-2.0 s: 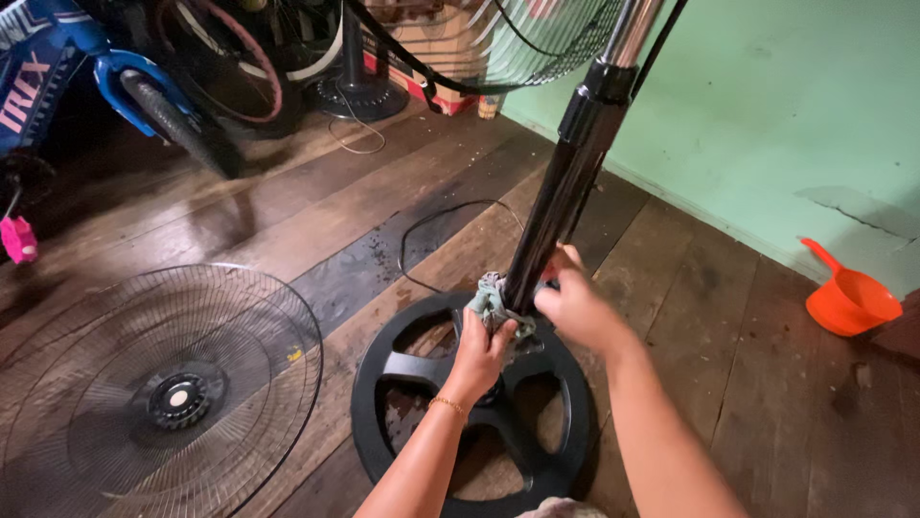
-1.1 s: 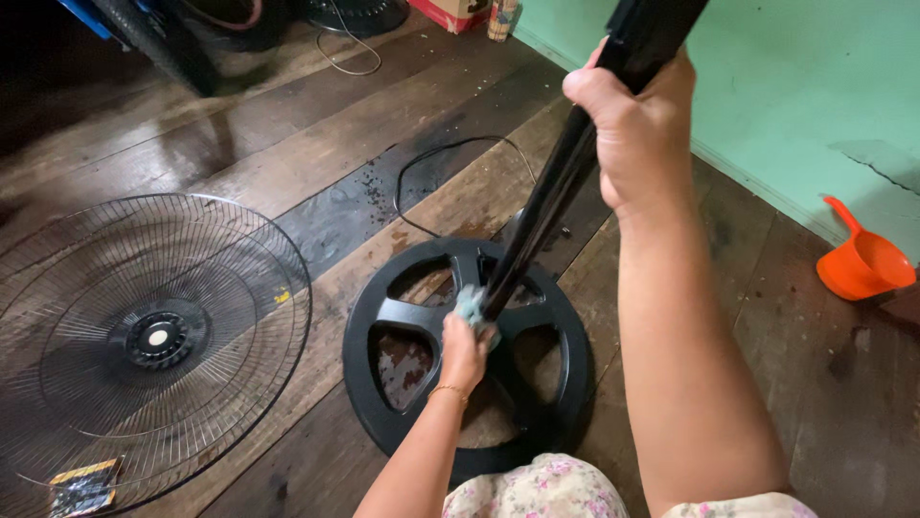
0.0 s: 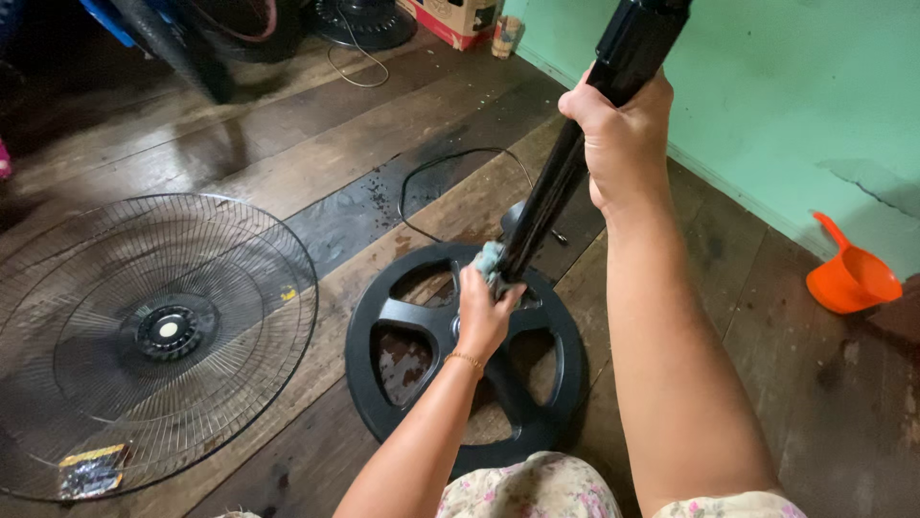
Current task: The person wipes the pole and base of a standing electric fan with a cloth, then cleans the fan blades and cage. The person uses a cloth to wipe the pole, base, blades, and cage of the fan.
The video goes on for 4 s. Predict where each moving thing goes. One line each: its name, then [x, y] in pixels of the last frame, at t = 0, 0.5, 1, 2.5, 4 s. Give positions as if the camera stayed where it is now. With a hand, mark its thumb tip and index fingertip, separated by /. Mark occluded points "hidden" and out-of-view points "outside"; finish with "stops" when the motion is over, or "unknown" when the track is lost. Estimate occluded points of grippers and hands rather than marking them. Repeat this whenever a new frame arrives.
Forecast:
light blue-grey cloth: [490, 265] [528, 188] [506, 230] [474, 297] [555, 164]
black standing fan: [546, 199] [559, 176] [555, 184] [529, 216] [598, 141]
left hand: [523, 286]/[494, 253] [567, 225]/[539, 184] [542, 258]/[529, 211] [493, 321]/[471, 287] [597, 199]/[553, 135]
right hand: [568, 96]/[588, 87] [577, 94]/[590, 92] [576, 96]/[583, 94] [568, 105]/[577, 101] [594, 120]/[592, 97]

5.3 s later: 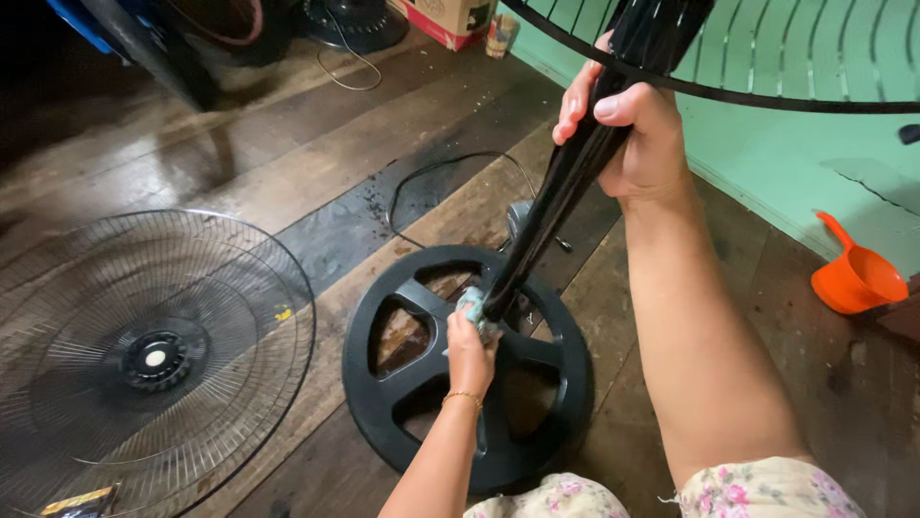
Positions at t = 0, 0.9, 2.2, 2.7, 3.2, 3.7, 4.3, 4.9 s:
light blue-grey cloth: [473, 308] [567, 226] [598, 113] [572, 214] [485, 310] [470, 348] [482, 415] [483, 429]
black standing fan: [549, 209] [579, 156] [538, 223] [560, 221] [543, 245] [539, 249] [535, 262] [529, 265]
left hand: [497, 335]/[473, 304] [561, 277]/[556, 197] [510, 232]/[532, 205] [623, 146]/[589, 112] [617, 160]/[576, 135] [601, 156]/[557, 127] [589, 165]/[544, 138] [587, 177]/[541, 146]
right hand: [613, 105]/[607, 56] [576, 226]/[607, 165] [572, 109]/[657, 71] [530, 195]/[594, 177] [473, 305]/[514, 288] [463, 366]/[499, 337] [478, 467]/[504, 400] [496, 446]/[493, 422]

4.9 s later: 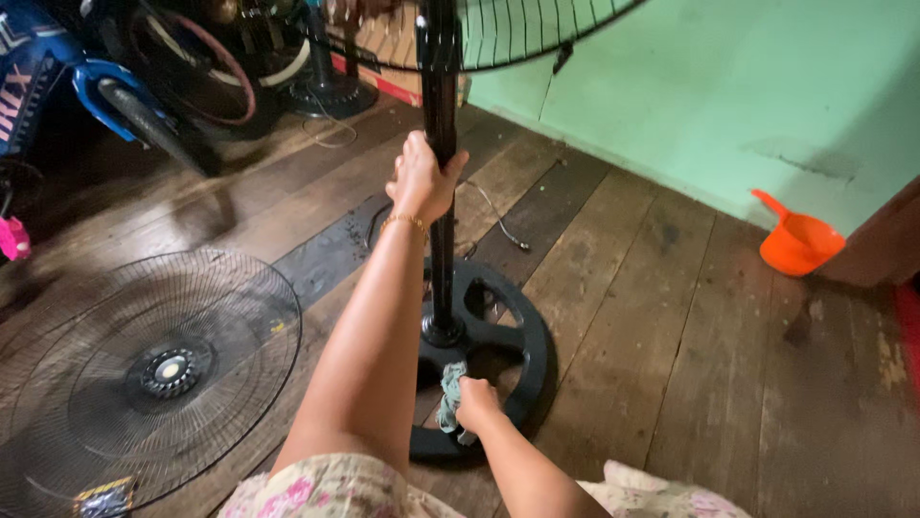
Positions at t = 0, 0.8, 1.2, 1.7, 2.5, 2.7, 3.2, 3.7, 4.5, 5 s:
light blue-grey cloth: [453, 396] [446, 309] [450, 294] [453, 342] [476, 312] [474, 306] [452, 345] [446, 359] [405, 334] [406, 398]
black standing fan: [441, 230] [448, 222] [441, 219] [467, 262] [458, 268] [455, 269] [457, 267] [455, 271] [459, 267] [460, 275]
left hand: [467, 157]/[433, 142] [477, 162]/[443, 151] [420, 224]/[403, 200] [433, 355]/[405, 325] [432, 355]/[409, 326] [429, 353]/[405, 324] [421, 365]/[407, 329] [394, 391]/[380, 358] [365, 362]/[354, 351] [361, 367]/[350, 358]
right hand: [464, 408]/[462, 391] [436, 305]/[459, 288] [457, 290]/[462, 273] [463, 327]/[449, 309] [465, 300]/[462, 295] [462, 327]/[456, 314] [457, 359]/[450, 341] [449, 380]/[441, 357] [399, 350]/[395, 329] [408, 453]/[389, 432]

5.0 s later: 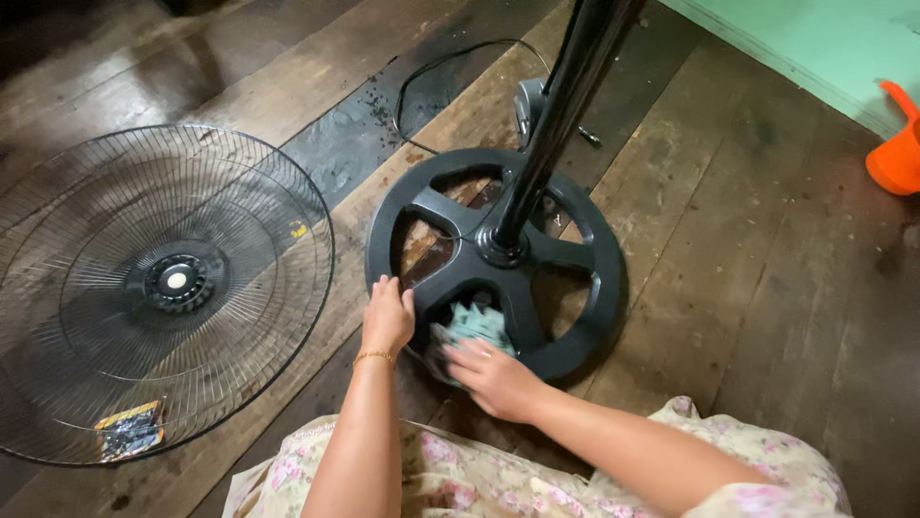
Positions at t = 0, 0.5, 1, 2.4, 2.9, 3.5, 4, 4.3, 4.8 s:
light blue-grey cloth: [471, 332] [462, 328] [505, 337] [538, 217] [545, 278] [546, 252] [547, 233] [531, 254] [518, 266]
black standing fan: [528, 187] [521, 187] [518, 189] [513, 188] [521, 190] [525, 168] stops
left hand: [410, 291]/[393, 278] [415, 295]/[395, 282] [433, 319]/[419, 281] [463, 322]/[442, 270] [520, 259]/[485, 221] [530, 216]/[508, 183] stops
right hand: [478, 391]/[455, 369] [408, 363]/[392, 343] [520, 360]/[502, 342] [529, 232]/[528, 213] [519, 326]/[507, 307] [507, 235]/[505, 207] [524, 262]/[520, 240] [481, 282]/[466, 261] [474, 283]/[464, 264]

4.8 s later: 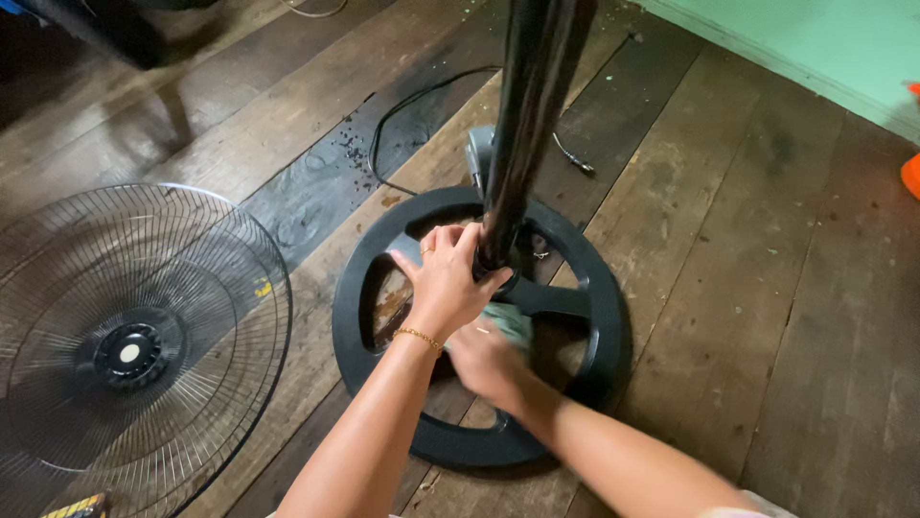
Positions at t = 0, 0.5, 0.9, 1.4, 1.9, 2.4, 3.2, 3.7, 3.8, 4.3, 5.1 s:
light blue-grey cloth: [506, 325] [519, 300] [524, 298] [547, 252] [557, 298] [578, 301] [543, 415] [511, 408] [511, 360] [509, 423] [512, 406]
black standing fan: [505, 213] [512, 216] [513, 214] [515, 216] [497, 221] [481, 223] [497, 231] stops
left hand: [509, 277]/[481, 237] [504, 292]/[481, 250] [496, 297]/[471, 259] [486, 310]/[459, 285] [516, 341]/[463, 296] [513, 346]/[463, 297] [500, 402]/[492, 338] [492, 379]/[502, 372] [471, 374]/[474, 360] [485, 435]/[452, 376] [490, 440]/[461, 375]
right hand: [454, 346]/[441, 325] [516, 324]/[502, 306] [496, 260]/[499, 243] [545, 211]/[543, 203] [562, 301]/[574, 291] [582, 278]/[581, 264] [555, 479]/[535, 438] [509, 400]/[508, 366] [521, 364]/[527, 323] [547, 468]/[512, 438] [534, 421]/[501, 398]

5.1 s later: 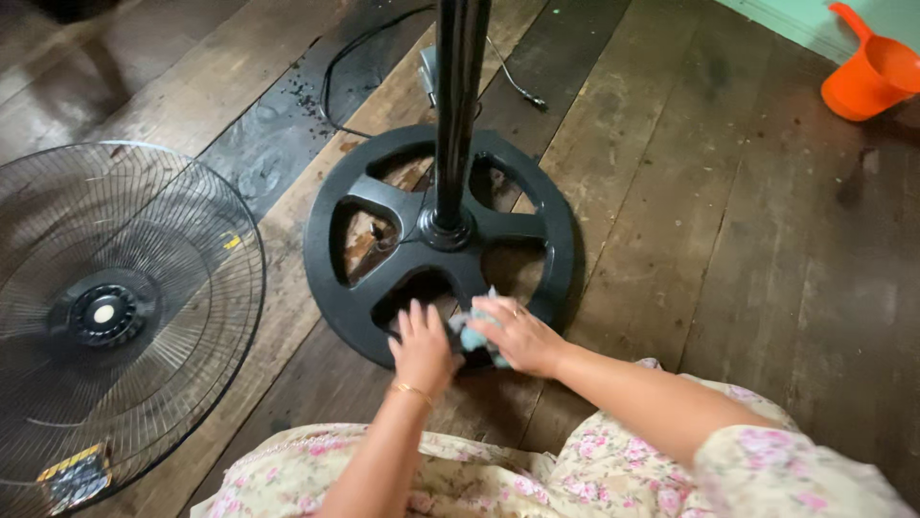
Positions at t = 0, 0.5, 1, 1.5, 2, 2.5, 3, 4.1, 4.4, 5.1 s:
light blue-grey cloth: [479, 328] [490, 230] [465, 314] [373, 269] [335, 278] [371, 149] [338, 174] [354, 225] [408, 255] [343, 199]
black standing fan: [451, 170] [457, 169] [454, 170] [472, 168] [485, 168] [479, 176] [484, 176] [484, 162] [478, 150] [490, 172]
left hand: [461, 362]/[432, 308] [463, 378]/[449, 344] [390, 321]/[371, 303] [328, 266]/[315, 266] [300, 256]/[303, 260] [348, 282]/[321, 245] [337, 284]/[319, 247] [391, 265]/[379, 261] [405, 284]/[397, 280] [322, 279]/[300, 257]
right hand: [499, 339]/[468, 322] [491, 233]/[513, 233] [488, 323]/[481, 296] [355, 288]/[355, 278] [335, 318]/[324, 307] [369, 151]/[372, 138] [347, 174]/[348, 164] [358, 212]/[361, 212] [409, 238]/[404, 238] [337, 228]/[350, 205]

